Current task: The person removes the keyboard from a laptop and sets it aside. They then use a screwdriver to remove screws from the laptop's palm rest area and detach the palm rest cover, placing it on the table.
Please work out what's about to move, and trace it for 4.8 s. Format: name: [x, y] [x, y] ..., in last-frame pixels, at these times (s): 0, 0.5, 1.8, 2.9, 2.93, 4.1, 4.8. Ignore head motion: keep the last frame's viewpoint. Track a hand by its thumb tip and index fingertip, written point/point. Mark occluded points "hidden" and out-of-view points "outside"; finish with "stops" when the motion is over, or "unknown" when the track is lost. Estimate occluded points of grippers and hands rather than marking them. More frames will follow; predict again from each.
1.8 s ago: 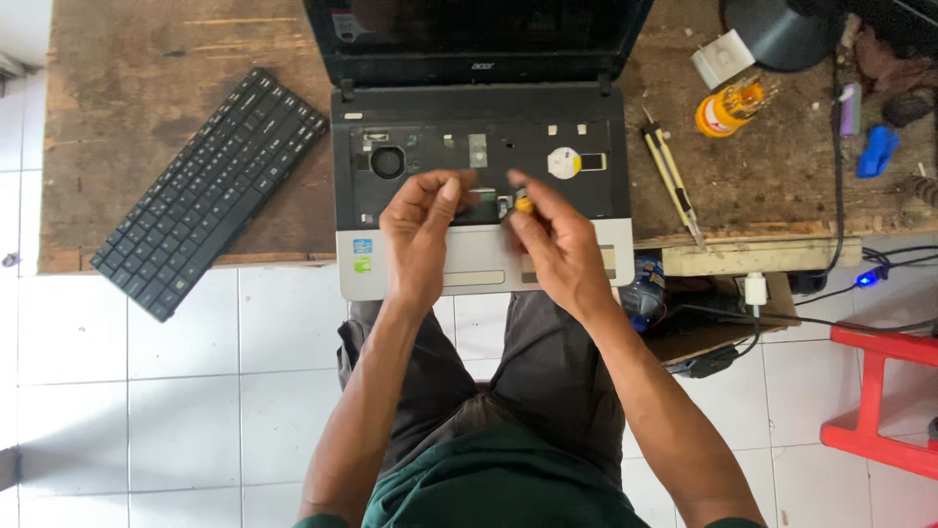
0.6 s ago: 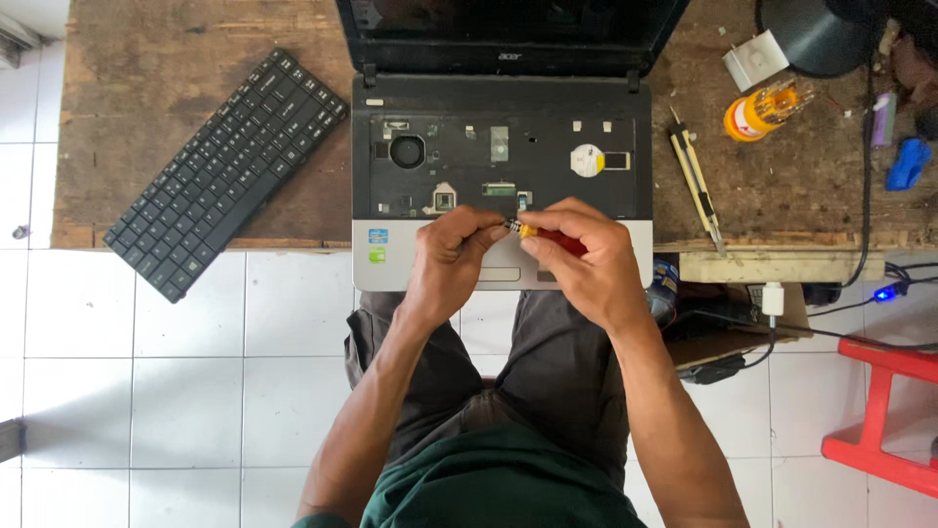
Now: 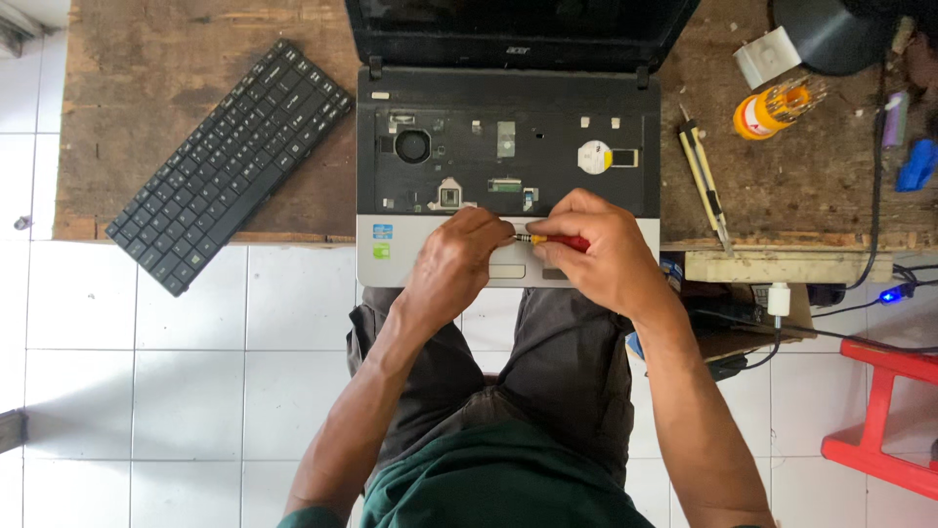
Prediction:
red and yellow screwdriver: [548, 239] [588, 165] [551, 94] [556, 98] [558, 94] [566, 99] [572, 95]
left hand: [501, 232]/[519, 236] [526, 194]/[527, 162] [527, 189]/[513, 150] [535, 128]/[526, 122] [536, 131]/[526, 125] [522, 144]/[526, 128] [519, 145]/[528, 123]
right hand: [536, 249]/[530, 230] [568, 158]/[588, 147] [530, 93]/[537, 81] [522, 88]/[557, 104] [529, 91]/[555, 95] [543, 100]/[550, 85] [540, 87]/[548, 90]

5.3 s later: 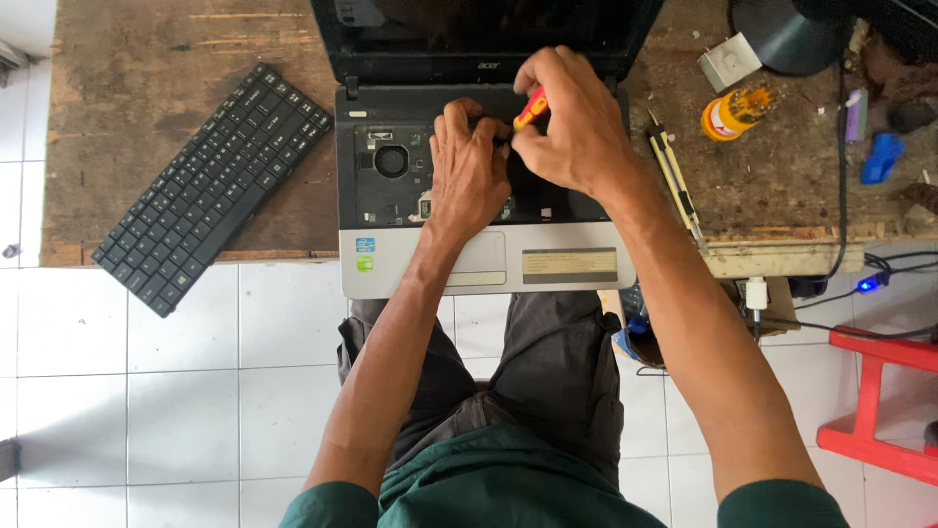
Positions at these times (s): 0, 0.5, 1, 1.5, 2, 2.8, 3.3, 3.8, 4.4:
red and yellow screwdriver: [531, 109] [543, 106] [577, 140] [584, 136] [579, 159] [486, 168] [457, 167] [449, 172] [444, 164]
black laptop keyboard: [213, 189] [213, 189] [213, 189] [213, 189] [181, 176] [162, 175] stops
left hand: [498, 154]/[499, 137] [506, 146]/[501, 137] [504, 135]/[495, 137] [390, 157]/[379, 154] [268, 164]/[264, 155] [268, 173]/[265, 159] [382, 190]/[373, 150] [423, 197]/[422, 154] [424, 196]/[420, 153]
right hand: [536, 132]/[526, 93] [517, 95]/[534, 95] [580, 126]/[582, 125] [592, 134]/[600, 130] [589, 154]/[590, 149] [475, 171]/[481, 156] [444, 168]/[448, 158] [433, 171]/[434, 171] [428, 168]/[434, 164]

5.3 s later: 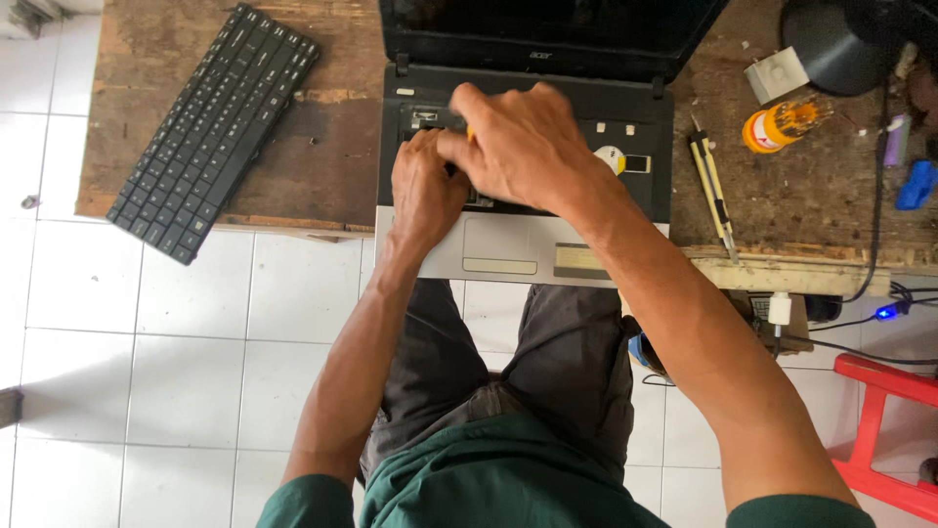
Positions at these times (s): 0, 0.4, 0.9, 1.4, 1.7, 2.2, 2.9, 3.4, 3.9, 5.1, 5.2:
red and yellow screwdriver: [472, 132] [482, 125] [476, 128] [470, 131] [467, 133] [490, 129] [478, 138] [483, 134] [488, 129] [676, 172] [672, 171]
left hand: [452, 169]/[454, 164] [459, 162]/[470, 121] [452, 157]/[443, 171] [483, 152]/[471, 154] [459, 172]/[462, 156] [474, 177]/[457, 152] [451, 178]/[457, 159] [459, 175]/[461, 153] [462, 174]/[460, 155] [464, 161]/[450, 161] [461, 159]/[449, 161]
right hand: [441, 135]/[468, 114] [469, 129]/[476, 114] [450, 130]/[467, 123] [451, 122]/[490, 139] [481, 144]/[461, 126] [436, 138]/[478, 129] [478, 161]/[470, 126] [450, 120]/[489, 125] [483, 144]/[477, 119] [675, 172]/[694, 158] [675, 173]/[693, 160]

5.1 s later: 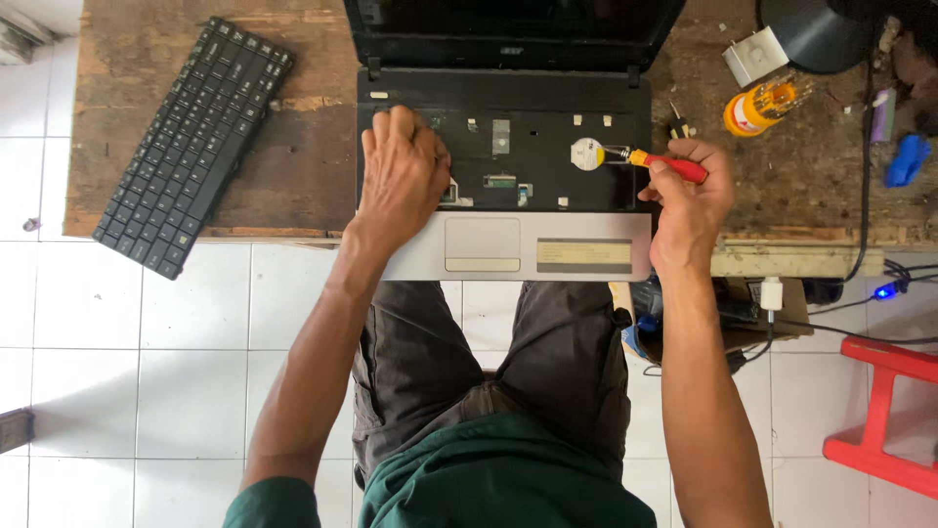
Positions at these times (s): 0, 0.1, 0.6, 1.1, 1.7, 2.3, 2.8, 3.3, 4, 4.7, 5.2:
red and yellow screwdriver: [655, 163] [652, 162] [649, 165] [649, 164] [697, 163] [668, 153] [656, 190] [656, 190] hidden hidden hidden
left hand: [444, 163]/[429, 164] [441, 161]/[428, 164] [442, 161]/[429, 161] [294, 151]/[289, 152] [326, 173]/[314, 154] [398, 225]/[386, 202] [419, 289]/[360, 214] [420, 283]/[341, 214] [419, 263]/[328, 200] [402, 265]/[322, 197] [401, 263]/[321, 196]
right hand: [655, 163]/[674, 147] [655, 164]/[673, 150] [650, 164]/[670, 150] [653, 165]/[671, 151] [694, 159]/[709, 164] [667, 168]/[669, 162] [567, 282]/[602, 216] [528, 285]/[543, 224] [566, 266]/[615, 208] [650, 265]/[696, 223] [665, 265]/[699, 226]

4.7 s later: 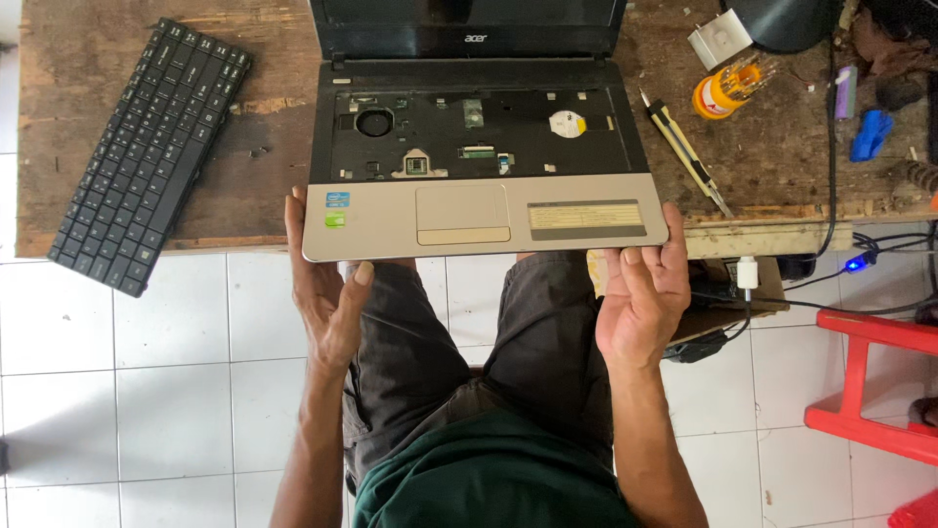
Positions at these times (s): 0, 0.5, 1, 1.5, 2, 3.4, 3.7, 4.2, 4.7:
Acer laptop: [478, 125] [479, 124] [480, 120] [480, 117] [474, 113] [471, 106] stops
left hand: [377, 266]/[288, 201] [376, 264]/[288, 200] [383, 263]/[299, 200] [350, 259]/[294, 201] [352, 245]/[288, 191] [317, 212]/[274, 176] [315, 226]/[274, 184] [293, 232]/[283, 189] [300, 230]/[293, 196]
right hand: [628, 251]/[670, 208] [642, 251]/[673, 210] [646, 244]/[676, 206] [653, 237]/[680, 202] [634, 236]/[669, 199] [340, 206]/[355, 221] [322, 214]/[340, 205] [321, 231]/[310, 200] [319, 233]/[312, 207]

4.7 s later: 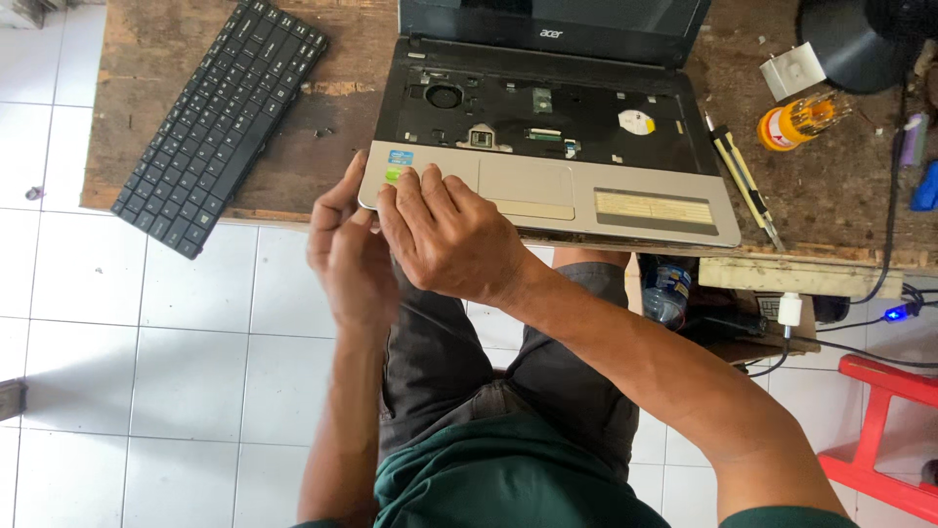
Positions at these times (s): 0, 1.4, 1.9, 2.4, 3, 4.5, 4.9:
Acer laptop: [544, 113] [567, 114] [566, 112] [566, 118] [565, 119] [572, 105] [574, 98]
left hand: [366, 212]/[363, 178] [400, 185]/[408, 136] [397, 169]/[403, 105] [397, 231]/[399, 196] [429, 248]/[402, 200] [408, 201]/[386, 160] [410, 191]/[387, 149]
right hand: [388, 217]/[386, 191] [434, 239]/[428, 205] [430, 232]/[428, 204] [435, 243]/[436, 217] [467, 261]/[483, 186] [491, 218]/[475, 164] [486, 193]/[481, 166]

